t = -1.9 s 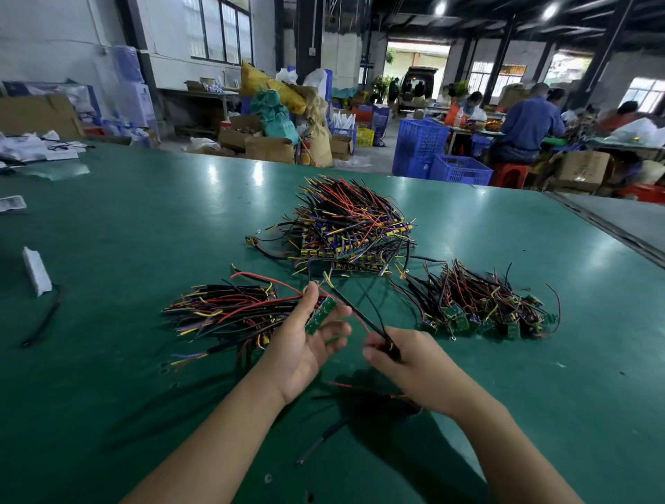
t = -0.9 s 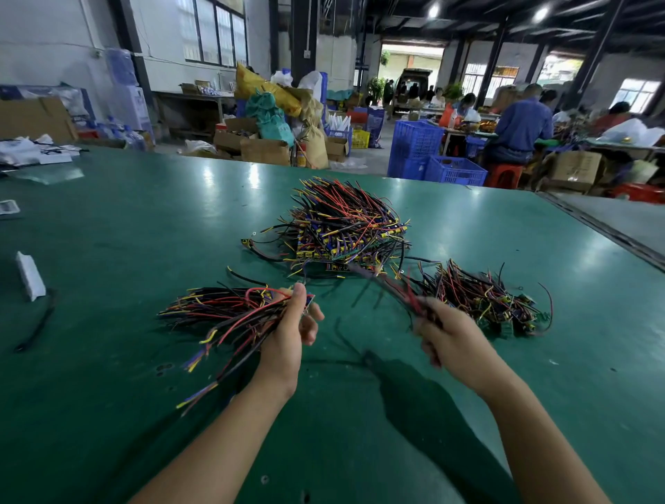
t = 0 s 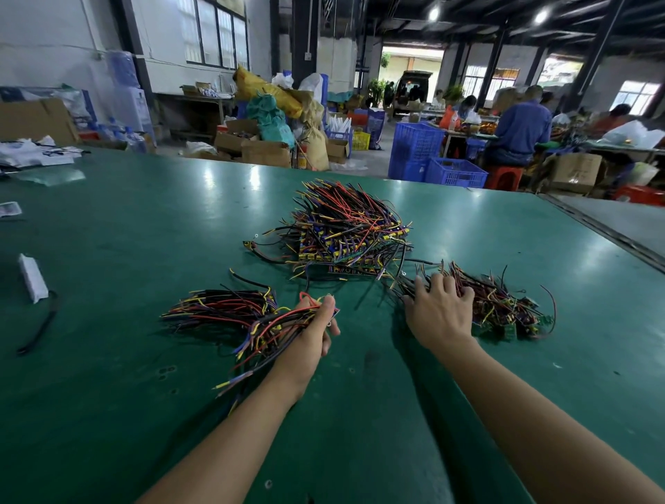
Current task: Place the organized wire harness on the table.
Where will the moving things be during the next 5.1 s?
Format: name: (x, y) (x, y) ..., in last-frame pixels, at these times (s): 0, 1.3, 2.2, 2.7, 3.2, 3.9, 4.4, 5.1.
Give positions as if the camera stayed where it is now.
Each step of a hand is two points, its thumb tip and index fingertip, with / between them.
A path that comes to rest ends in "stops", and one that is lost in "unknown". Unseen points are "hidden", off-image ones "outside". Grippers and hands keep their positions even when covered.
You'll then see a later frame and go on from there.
wire harness bundle with green circuit boards: (286, 328) (323, 348) (377, 365) (381, 369) (380, 372) (426, 343) (393, 364) (394, 375)
left hand: (330, 296)/(330, 322) (380, 342)/(359, 339) (379, 339)/(373, 352) (375, 348)/(369, 366) (378, 346)/(373, 369) (351, 308)/(361, 343) (381, 347)/(383, 353) (398, 366)/(379, 374)
right hand: (406, 295)/(422, 281) (367, 319)/(360, 358) (393, 326)/(379, 315) (389, 349)/(383, 373) (380, 329)/(371, 375) (416, 309)/(421, 353) (402, 309)/(400, 364) (379, 329)/(383, 372)

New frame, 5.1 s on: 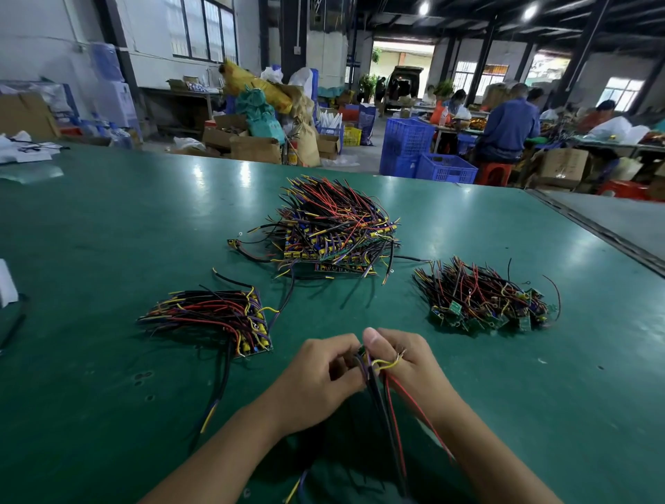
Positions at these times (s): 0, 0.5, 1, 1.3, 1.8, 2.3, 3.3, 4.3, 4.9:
wire harness bundle with green circuit boards: (376, 376) (367, 377) (363, 377) (356, 375) (366, 377) (366, 378) (370, 372) (360, 360) (363, 357)
left hand: (380, 368)/(362, 376) (373, 349)/(363, 372) (374, 352)/(358, 374) (365, 358)/(326, 369) (367, 365)/(330, 375) (372, 368)/(342, 380) (370, 353)/(351, 377) (345, 329)/(356, 342) (366, 354)/(375, 329)
right hand: (361, 330)/(366, 373) (369, 326)/(373, 377) (362, 332)/(362, 382) (359, 344)/(362, 377) (356, 351)/(346, 368) (375, 368)/(357, 367) (369, 344)/(377, 373) (369, 350)/(371, 371) (366, 329)/(379, 368)

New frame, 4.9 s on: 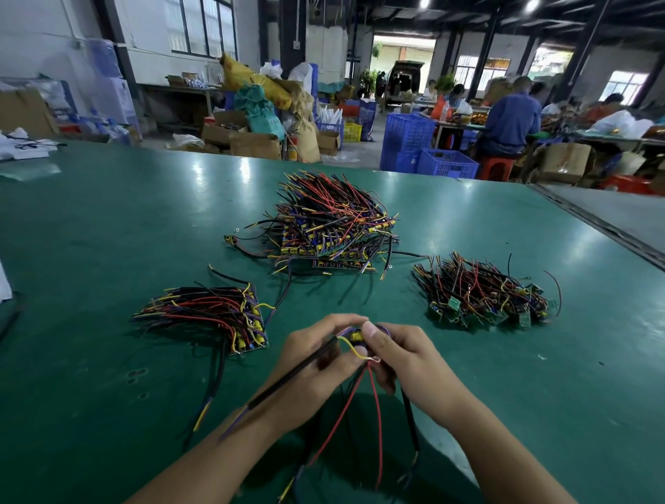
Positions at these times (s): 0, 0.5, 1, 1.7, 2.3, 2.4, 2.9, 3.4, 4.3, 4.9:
wire harness bundle with green circuit boards: (359, 353) (360, 370) (349, 364) (341, 352) (353, 350) (351, 352) (340, 340) (384, 333) (371, 350) (373, 353)
left hand: (362, 351)/(371, 325) (363, 331)/(360, 370) (341, 319)/(348, 345) (343, 334)/(334, 316) (365, 340)/(364, 320) (359, 337)/(355, 313) (341, 309)/(331, 279) (365, 354)/(347, 297) (349, 349)/(343, 338) (344, 355)/(351, 339)
right hand: (362, 325)/(376, 365) (361, 331)/(371, 385) (367, 323)/(371, 377) (357, 329)/(356, 301) (340, 335)/(371, 296) (335, 348)/(367, 299) (337, 351)/(332, 308) (367, 322)/(359, 329) (353, 375)/(356, 369) (382, 312)/(344, 348)

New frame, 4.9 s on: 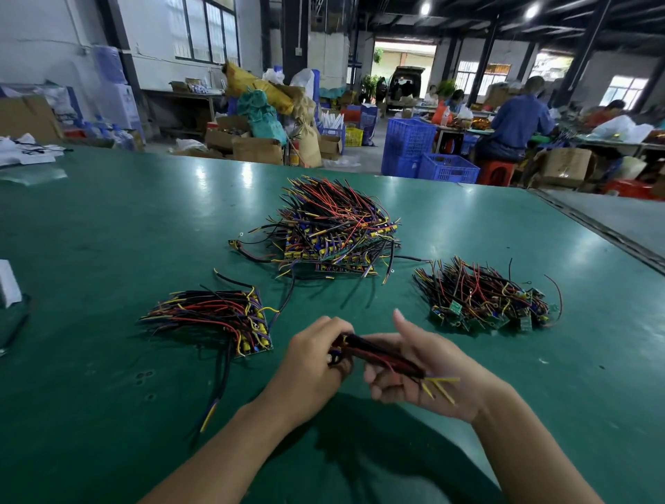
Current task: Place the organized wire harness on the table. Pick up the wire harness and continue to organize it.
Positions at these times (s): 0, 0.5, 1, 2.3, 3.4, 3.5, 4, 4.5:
wire harness bundle with green circuit boards: (376, 355) (361, 332) (442, 255) hidden hidden hidden hidden hidden
wide panel of wire harnesses: (219, 317) (219, 317) (219, 317) (219, 317) (268, 370) (268, 370) (287, 352) (321, 366)
left hand: (347, 358)/(354, 342) (363, 351)/(373, 355) (371, 360)/(365, 333) (288, 297)/(306, 280) (295, 311)/(254, 310) (299, 306)/(259, 311) (276, 274)/(262, 289) (314, 291)/(297, 306)
right hand: (385, 315)/(348, 351) (340, 332)/(329, 330) (438, 253)/(455, 253) (387, 319)/(374, 333) (360, 323)/(324, 339) (357, 327)/(327, 331) (376, 332)/(368, 318) (374, 340)/(352, 330)

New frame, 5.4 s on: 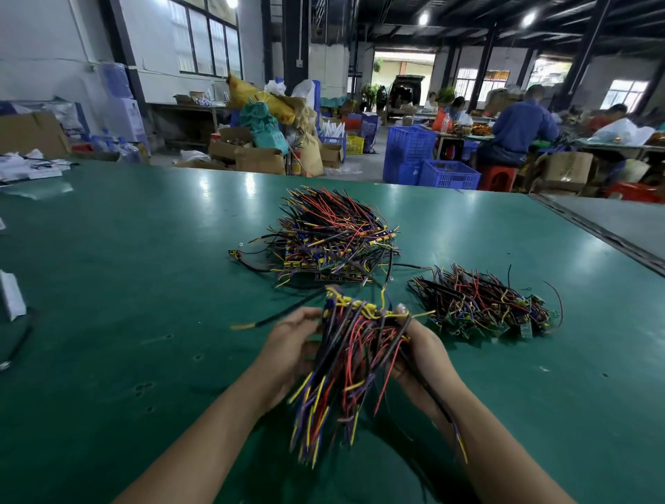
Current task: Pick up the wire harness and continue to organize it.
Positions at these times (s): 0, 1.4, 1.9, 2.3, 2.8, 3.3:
wide panel of wire harnesses: (348, 353) (344, 361) (334, 355) (316, 360) (297, 365) (298, 344)
narrow strip of wire harnesses: hidden hidden hidden hidden (373, 350) (389, 337)
left hand: (317, 329)/(335, 318) (326, 320)/(337, 325) (319, 322)/(323, 334) unknown
right hand: (393, 306)/(370, 316) (382, 308)/(386, 336) unknown

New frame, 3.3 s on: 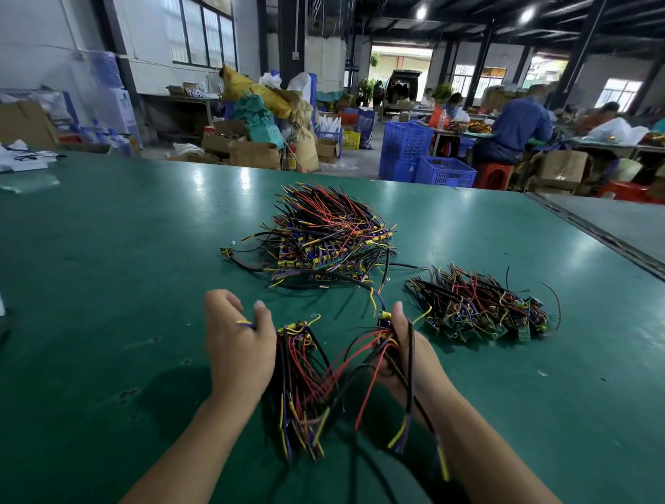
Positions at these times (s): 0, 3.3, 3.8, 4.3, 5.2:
narrow strip of wire harnesses: (387, 343) (358, 343) (365, 343) (411, 322) (378, 314)
right hand: (392, 304)/(377, 341) (354, 329)/(336, 316) (374, 312)/(346, 316) (406, 302)/(406, 310) (385, 325)/(372, 309)

